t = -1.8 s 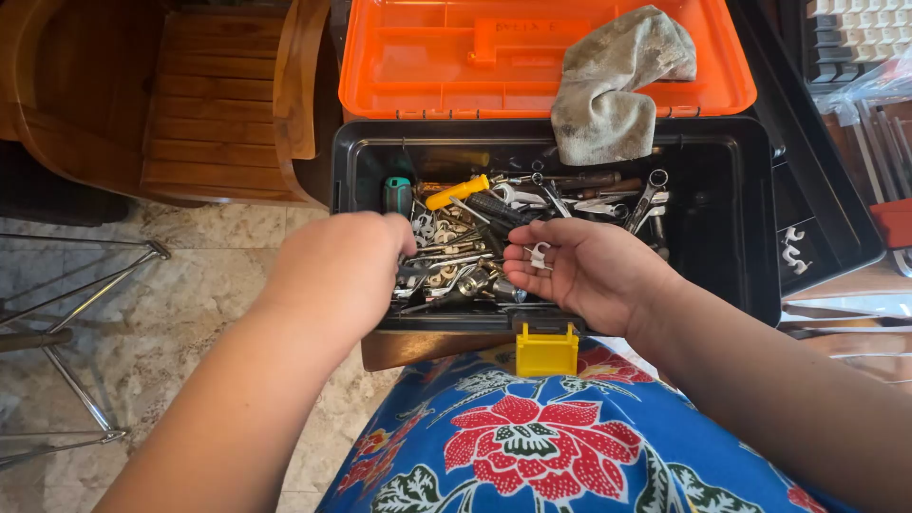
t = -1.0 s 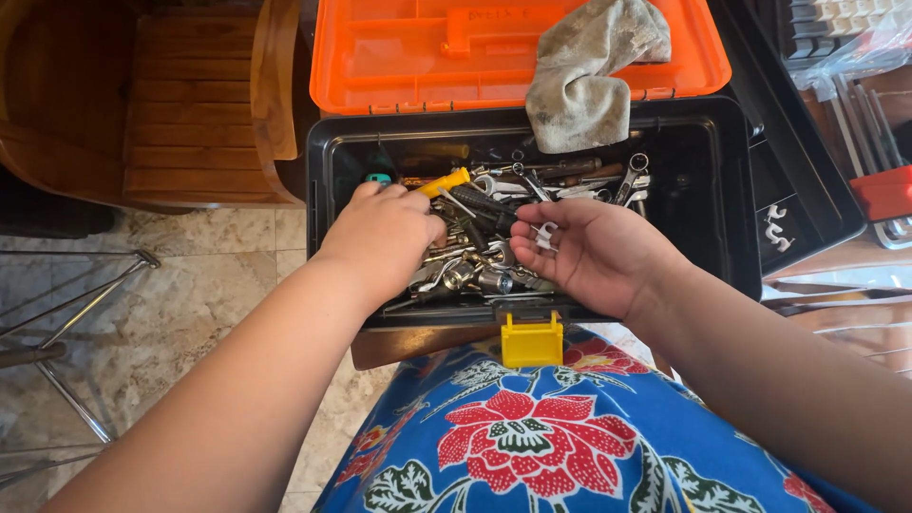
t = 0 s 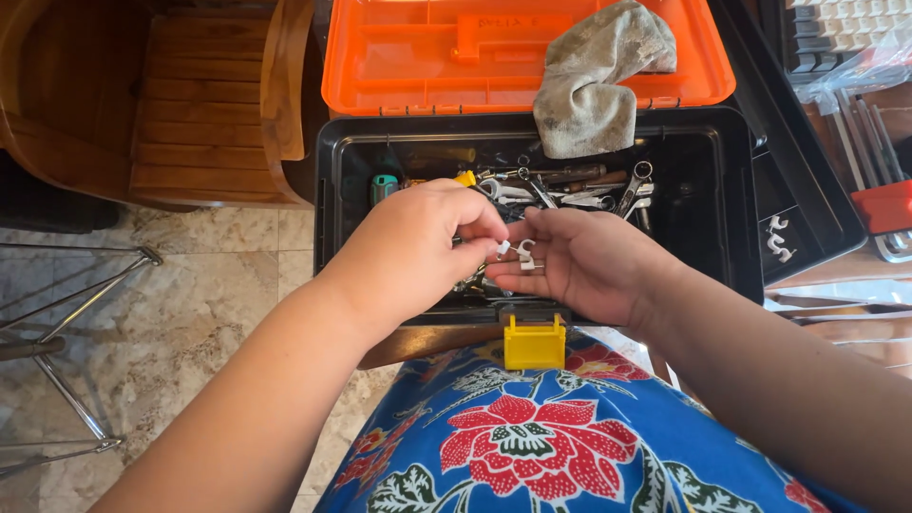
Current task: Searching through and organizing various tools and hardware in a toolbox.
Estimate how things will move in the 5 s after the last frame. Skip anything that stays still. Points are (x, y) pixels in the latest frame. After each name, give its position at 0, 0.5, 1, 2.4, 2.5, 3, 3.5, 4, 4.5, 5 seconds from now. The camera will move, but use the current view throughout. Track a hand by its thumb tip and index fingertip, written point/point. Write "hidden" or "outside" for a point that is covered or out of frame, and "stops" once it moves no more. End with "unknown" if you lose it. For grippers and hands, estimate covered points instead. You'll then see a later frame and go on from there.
bunch of white cable clips: (527, 256) (539, 249) (534, 256) hidden hidden (851, 272) (876, 242) (767, 249) (728, 247) (725, 243)
left hand: (488, 246)/(492, 237) (377, 219)/(402, 221) (396, 236)/(408, 231) (696, 252)/(707, 243) (721, 257)/(736, 242) (724, 288)/(764, 235) (708, 288)/(708, 263) (697, 293)/(700, 273) stops
right hand: (535, 214)/(505, 233) (529, 214)/(516, 226) (522, 222)/(510, 235) (696, 211)/(652, 211) (732, 214)/(693, 209) (852, 257)/(827, 243) (833, 246)/(821, 240) (746, 260)/(729, 250) (728, 258)/(707, 242) (729, 268)/(707, 236)

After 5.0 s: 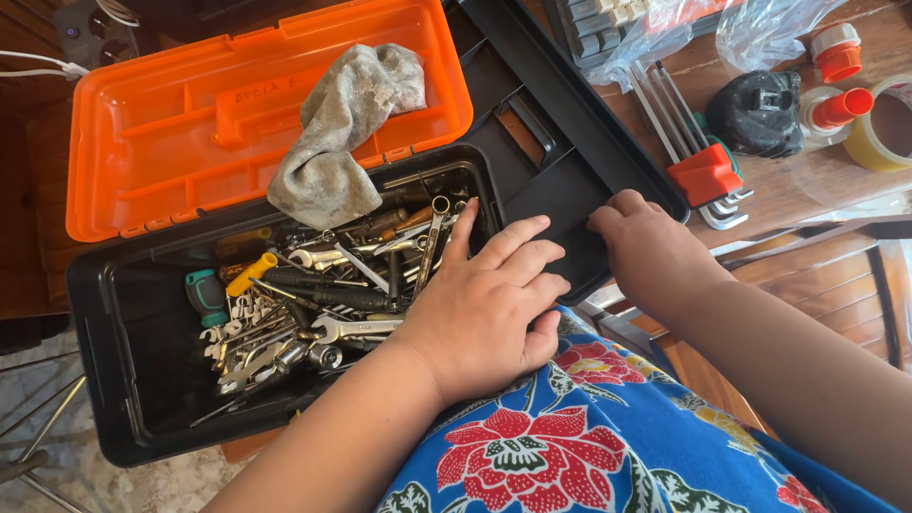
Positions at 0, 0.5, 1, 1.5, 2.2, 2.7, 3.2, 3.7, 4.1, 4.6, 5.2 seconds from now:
left hand: (552, 323)/(554, 294) (555, 317)/(552, 290) (485, 335)/(494, 287) (262, 361)/(269, 341) (286, 386)/(283, 384) (288, 392)/(287, 391) (287, 395)/(285, 393) (285, 396)/(283, 395) (284, 396)/(284, 393) (286, 394)/(286, 388) (280, 352)/(291, 325)
right hand: (621, 253)/(592, 225) (606, 246)/(589, 219) (614, 205)/(598, 190) (382, 325)/(366, 317) (333, 344)/(301, 320) (339, 358)/(321, 333) (333, 369)/(308, 334) (326, 359)/(308, 327) (328, 352)/(303, 332) (321, 346)/(307, 335) (324, 279)/(307, 287)

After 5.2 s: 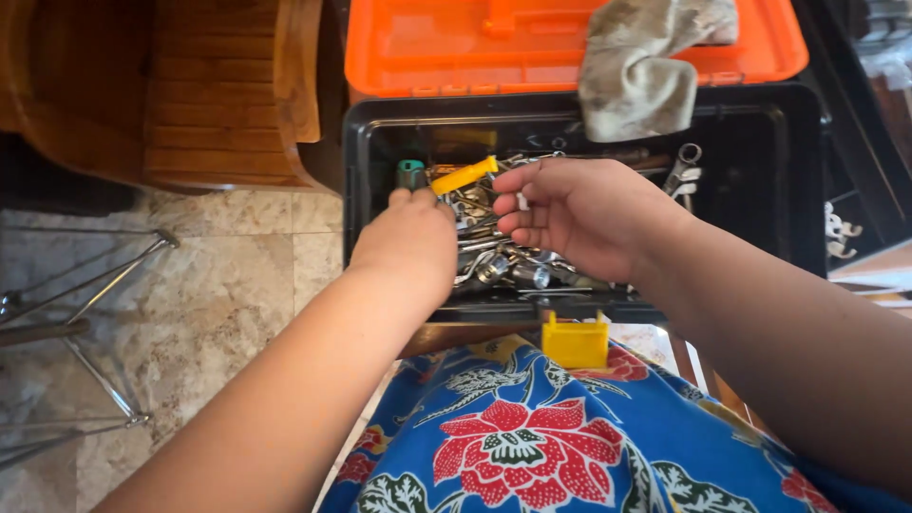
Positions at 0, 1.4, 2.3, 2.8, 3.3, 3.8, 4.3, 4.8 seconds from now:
bunch of white cable clips: hidden (538, 233) (480, 246) (535, 230) (528, 238) stops
left hand: (432, 247)/(441, 227) (413, 211)/(419, 197) (442, 215)/(449, 192) (391, 203)/(414, 197) (398, 238)/(417, 219) (404, 231)/(419, 217) stops
right hand: (530, 181)/(501, 186) (545, 214)/(520, 215) (486, 218)/(469, 239) (539, 187)/(515, 206) (526, 201)/(508, 214) stops

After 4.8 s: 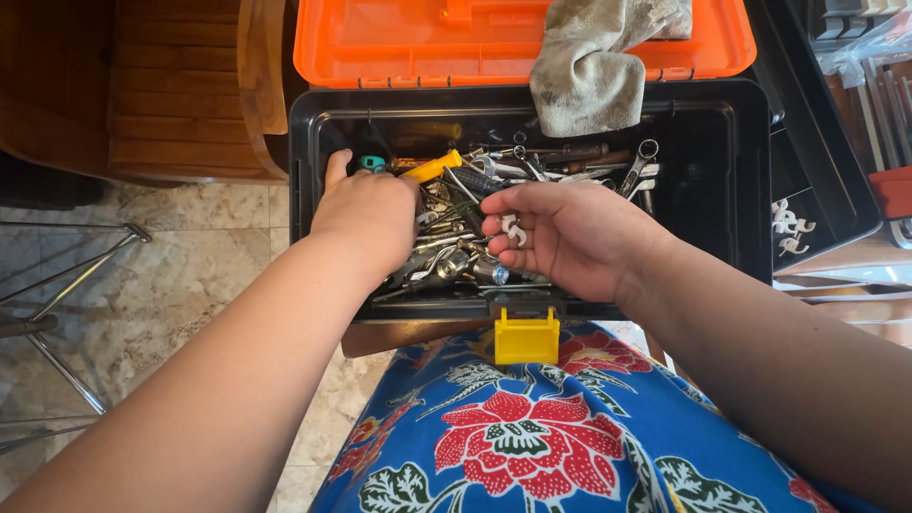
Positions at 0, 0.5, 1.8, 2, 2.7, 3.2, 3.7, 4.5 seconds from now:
bunch of white cable clips: (513, 229) (502, 234) (630, 217) (733, 195) (770, 221) (774, 191) (774, 208) (773, 235)
thin metal rivet: hidden hidden (597, 156) (719, 134) (745, 164) stops
left hand: (391, 217)/(402, 211) (418, 199)/(409, 197) (536, 140)/(536, 133) (611, 135)/(610, 125) (667, 113)/(675, 101) (596, 121)/(606, 112) (548, 136)/(559, 122) (464, 153)/(471, 139)
right hand: (508, 195)/(490, 208) (499, 199)/(480, 211) (576, 178)/(567, 196) (672, 156)/(644, 172) (719, 189)/(724, 197) (733, 211)/(729, 194) (747, 246)/(724, 228) (810, 212)/(809, 193)

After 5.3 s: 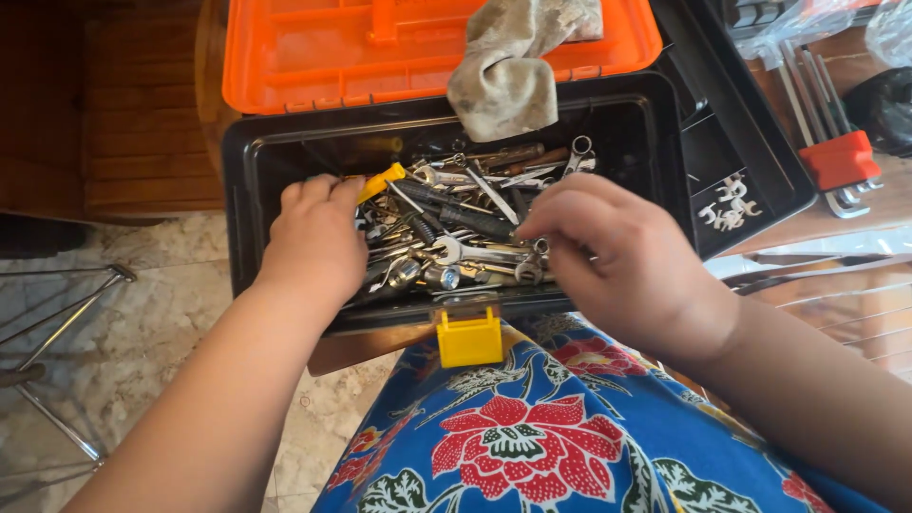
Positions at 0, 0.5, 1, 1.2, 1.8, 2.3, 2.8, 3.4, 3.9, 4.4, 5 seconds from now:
yellow-handled T wrench: (380, 181) (380, 199) (417, 233) (426, 226) (523, 240) (502, 172) stops
green and black stubby screwdriver: (310, 184) (310, 184) (310, 184) (310, 184) (310, 184) (310, 184) (310, 184) (313, 223) (361, 215) (538, 210) (521, 159)
left hand: (352, 240)/(359, 182) (362, 224)/(366, 200) (408, 246)/(402, 227) (414, 229)/(408, 210) (287, 203)/(320, 168) (334, 262)/(355, 234) (370, 280)/(364, 286) (371, 273)/(369, 284) (386, 267)/(383, 270) (386, 221)/(359, 173) (389, 264)/(380, 219)
right hand: (555, 240)/(530, 233) (450, 233)/(428, 210) (455, 240)/(429, 189) (464, 238)/(449, 203) (569, 237)/(533, 219) (429, 249)/(389, 212) (413, 254)/(401, 238) (370, 223)/(323, 200) (400, 225)/(367, 192) (566, 227)/(547, 188) (454, 243)/(419, 210)

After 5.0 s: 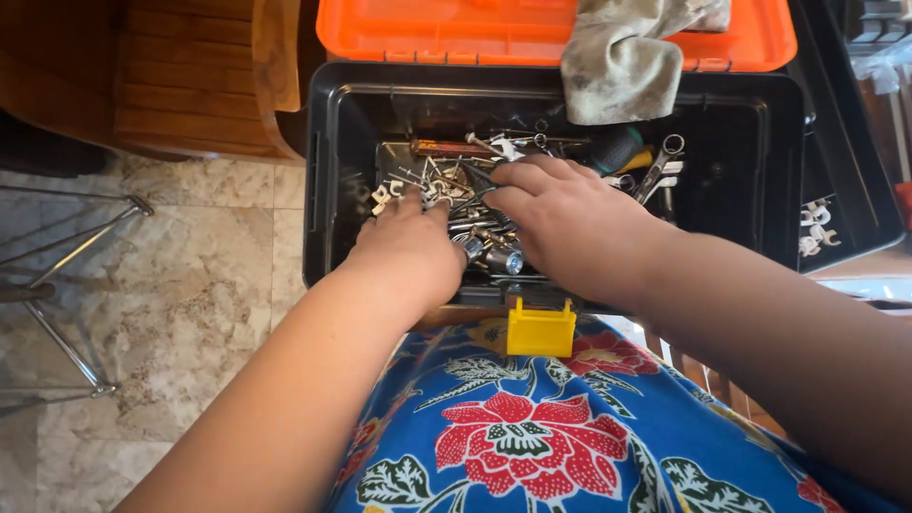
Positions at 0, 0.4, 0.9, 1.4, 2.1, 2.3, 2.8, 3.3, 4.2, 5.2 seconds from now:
pair of white cable clips: hidden hidden hidden hidden hidden hidden hidden (450, 178) (563, 258) (532, 246)
pair of white cable clips: hidden hidden hidden hidden hidden hidden hidden hidden (498, 257) (457, 243)
left hand: (446, 250)/(437, 201) (393, 269)/(398, 252) (416, 264)/(413, 259) (417, 260)/(410, 254) (420, 261)/(414, 251) (422, 260)/(416, 255) (426, 259)/(420, 251) (422, 261)/(419, 250) (493, 218)/(539, 227) (403, 194)/(475, 155)
right hand: (525, 237)/(491, 197) (456, 220)/(424, 193) (433, 230)/(393, 190) (423, 233)/(394, 176) (412, 225)/(402, 202) (417, 234)/(398, 205) (430, 236)/(406, 216) (440, 197)/(442, 187) (568, 267)/(529, 244) (570, 211)/(513, 205)

